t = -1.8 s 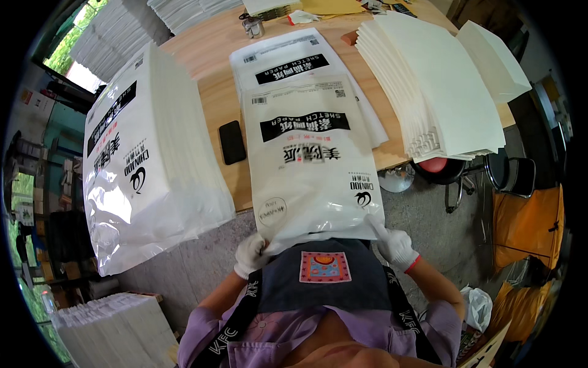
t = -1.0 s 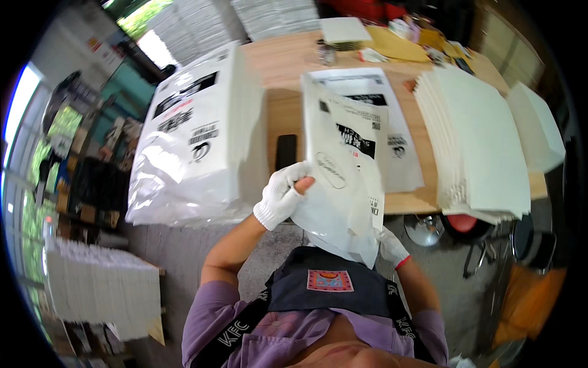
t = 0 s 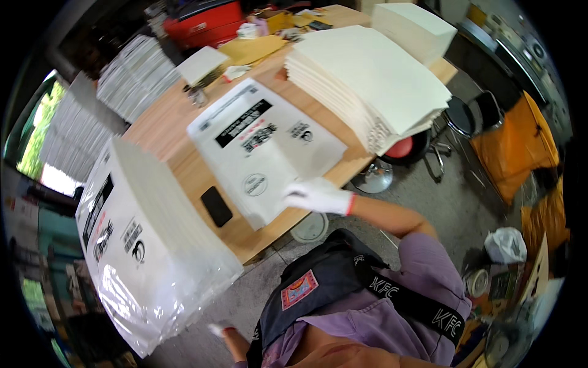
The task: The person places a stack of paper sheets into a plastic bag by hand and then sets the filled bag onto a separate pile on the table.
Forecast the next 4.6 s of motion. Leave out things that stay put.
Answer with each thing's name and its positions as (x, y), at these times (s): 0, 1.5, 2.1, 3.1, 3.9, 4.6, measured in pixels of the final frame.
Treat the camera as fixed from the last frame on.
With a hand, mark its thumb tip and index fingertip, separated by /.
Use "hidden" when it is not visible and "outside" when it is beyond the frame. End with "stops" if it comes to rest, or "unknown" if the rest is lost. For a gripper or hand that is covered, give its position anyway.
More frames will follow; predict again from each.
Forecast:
printed sketch paper plastic bag: (264, 145) (264, 145) (264, 145) (263, 146) (284, 131) (280, 155)
stack of cream paper sheets: (381, 74) (399, 76) (386, 139) (355, 137) (345, 189) (292, 189)
left hand: (225, 321)/(218, 321) (312, 218)/(311, 216) (327, 141)/(332, 143) (298, 177)/(295, 177) (343, 164)/(347, 157) (257, 234)/(254, 234)
right hand: (290, 198)/(292, 197) (404, 125)/(403, 113) (420, 164)/(415, 142) (387, 181)/(385, 174) (324, 176)/(324, 173) (350, 182)/(348, 161)

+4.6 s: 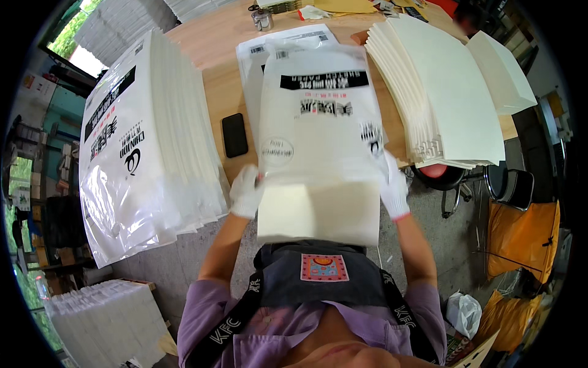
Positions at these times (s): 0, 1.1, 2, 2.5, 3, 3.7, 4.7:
printed sketch paper plastic bag: (322, 115) (254, 128) (110, 147) stops
stack of cream paper sheets: (320, 156) (254, 128) hidden hidden hidden hidden hidden
printed sketch paper plastic bag: (250, 83) (250, 83) (250, 83) (250, 83) (250, 83) (250, 83) (312, 80)
stack of cream paper sheets: (450, 87) (450, 87) (450, 87) (467, 99) (431, 153) (440, 140) (364, 164)
left hand: (263, 183)/(260, 182) (209, 214)/(203, 188) (197, 234)/(201, 230) (339, 171)/(339, 169) (370, 133)/(374, 138) (369, 177)/(367, 161) (356, 105)/(360, 102)
right hand: (377, 175)/(385, 153) (318, 171)/(305, 171) (313, 168)/(312, 167) (449, 149)/(453, 134) (454, 191)/(461, 171) (429, 186)/(431, 179) (366, 170)/(375, 176)

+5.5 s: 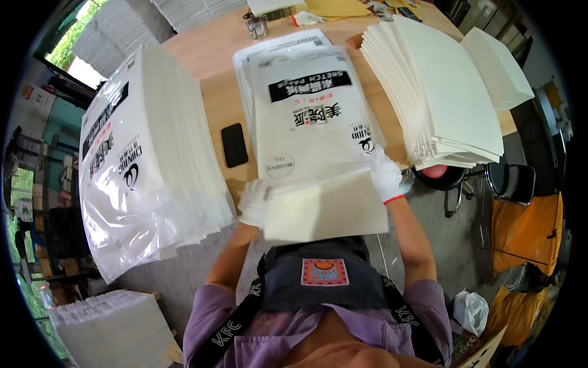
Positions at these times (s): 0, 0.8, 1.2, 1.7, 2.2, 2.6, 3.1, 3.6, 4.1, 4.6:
printed sketch paper plastic bag: (314, 120) (314, 147) (267, 135) (112, 166) (114, 153) stops
stack of cream paper sheets: (319, 152) (315, 147) (265, 137) (112, 166) hidden hidden hidden hidden hidden hidden
printed sketch paper plastic bag: (244, 83) (244, 83) (244, 83) (244, 83) (244, 83) (244, 83) (244, 83) (244, 83) (310, 100) (307, 101)
stack of cream paper sheets: (447, 85) (447, 85) (447, 85) (447, 85) (447, 85) (459, 92) (467, 127) (420, 160) (407, 136) (364, 176)
left hand: (269, 193)/(266, 188) (266, 218)/(267, 217) (229, 208)/(224, 185) (89, 254)/(93, 248) (253, 238)/(255, 235) (319, 204)/(319, 202) (380, 109)/(391, 120) (372, 167)/(372, 149) (339, 155)/(334, 148) (302, 100)/(303, 100)
right hand: (373, 168)/(375, 146) (387, 189)/(386, 183) (328, 182)/(317, 181) (155, 160)/(167, 172) (384, 151)/(384, 147) (439, 134)/(442, 121) (419, 168)/(425, 159) (442, 172)/(443, 153) (414, 186)/(419, 183) (387, 211)/(396, 210)

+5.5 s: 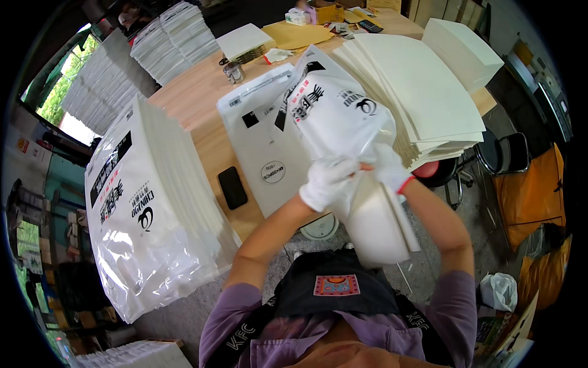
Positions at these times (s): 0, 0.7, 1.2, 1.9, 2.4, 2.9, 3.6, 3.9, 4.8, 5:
printed sketch paper plastic bag: (335, 115) (306, 156) (308, 179) (269, 180) (118, 222) (119, 208) stops
stack of cream paper sheets: (363, 184) (317, 183) (310, 184) (269, 186) (118, 222) hidden hidden hidden hidden hidden
printed sketch paper plastic bag: (262, 143) (262, 143) (262, 143) (262, 143) (262, 143) (262, 143) (262, 143) (262, 143) (262, 143) (305, 134)
stack of cream paper sheets: (424, 85) (424, 85) (424, 85) (424, 85) (424, 85) (424, 85) (445, 95) (474, 126) (424, 142) (415, 154)
left hand: (351, 172)/(362, 167) (283, 229)/(282, 224) (277, 262)/(276, 261) (237, 252)/(237, 238) (103, 296)/(100, 293) (262, 270)/(263, 269) (356, 174)/(358, 172) (367, 124)/(379, 129) (394, 227)/(398, 191) (337, 185)/(334, 177)
right hand: (358, 155)/(355, 156) (371, 189)/(368, 170) (384, 231)/(381, 220) (327, 226)/(317, 223) (160, 207)/(179, 217) (353, 163)/(357, 152) (411, 125)/(409, 119) (409, 143)/(409, 139) (411, 179)/(411, 175) (414, 191)/(415, 180)

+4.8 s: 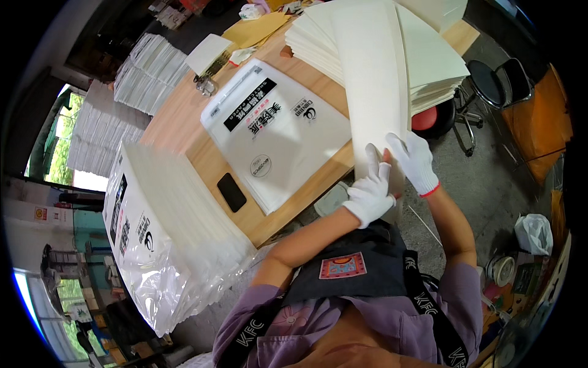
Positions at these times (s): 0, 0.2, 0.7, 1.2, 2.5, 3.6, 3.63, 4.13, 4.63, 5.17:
printed sketch paper plastic bag: (271, 127) (269, 125) (260, 126) (267, 128) (266, 129) (278, 157) (280, 156) (293, 176) (295, 165) (160, 222)
stack of cream paper sheets: (375, 97) (364, 114) (311, 165) (315, 168) (315, 169) (257, 188) (261, 185) (263, 195) (279, 173) (123, 268)
left hand: (391, 193)/(384, 154) (324, 163)/(319, 155) (292, 157)/(291, 159) (302, 158)/(299, 156) (269, 118)/(270, 107) (312, 225)/(313, 212) (306, 230)/(307, 217) (292, 254)/(284, 249) (284, 239)/(284, 236) (141, 321)/(133, 305)
right hand: (392, 138)/(393, 133) (398, 150)/(398, 138) (369, 189)/(379, 183) (378, 191)/(385, 188) (387, 192)/(395, 190) (366, 164)/(359, 149) (368, 166)/(360, 151) (377, 217)/(367, 212) (364, 180)/(359, 179) (245, 196)/(243, 196)

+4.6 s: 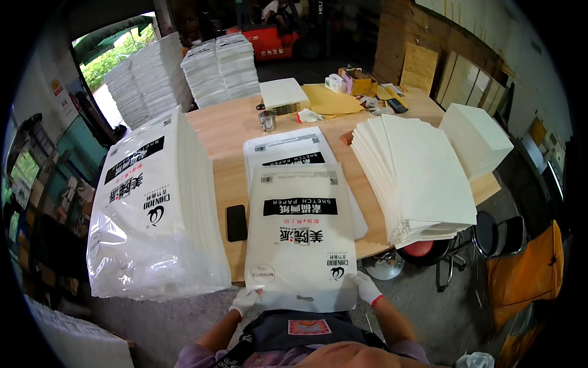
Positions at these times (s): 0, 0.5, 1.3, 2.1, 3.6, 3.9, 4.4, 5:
printed sketch paper plastic bag: (301, 235) (175, 205) (134, 200) stops
stack of cream paper sheets: (301, 235) (171, 208) hidden hidden hidden hidden hidden hidden
printed sketch paper plastic bag: (289, 153) (289, 153) (289, 153) (289, 153) (291, 191) (291, 192) (294, 186) (291, 190)
stack of cream paper sheets: (430, 167) (430, 167) (430, 167) (434, 174) (353, 230) (339, 250) (351, 250) (315, 235)
left hand: (257, 288)/(257, 286) (103, 274)/(102, 252) (203, 315)/(200, 312) (370, 213)/(376, 216) (314, 234)/(312, 232) (309, 228)/(308, 227) (317, 182)/(321, 181) (326, 234)/(329, 231)
right hand: (352, 276)/(347, 273) (266, 236)/(258, 234) (317, 240)/(319, 234) (420, 206)/(423, 204) (377, 273)/(380, 266) (364, 286)/(369, 280) (372, 279)/(380, 280) (333, 247)/(332, 232)

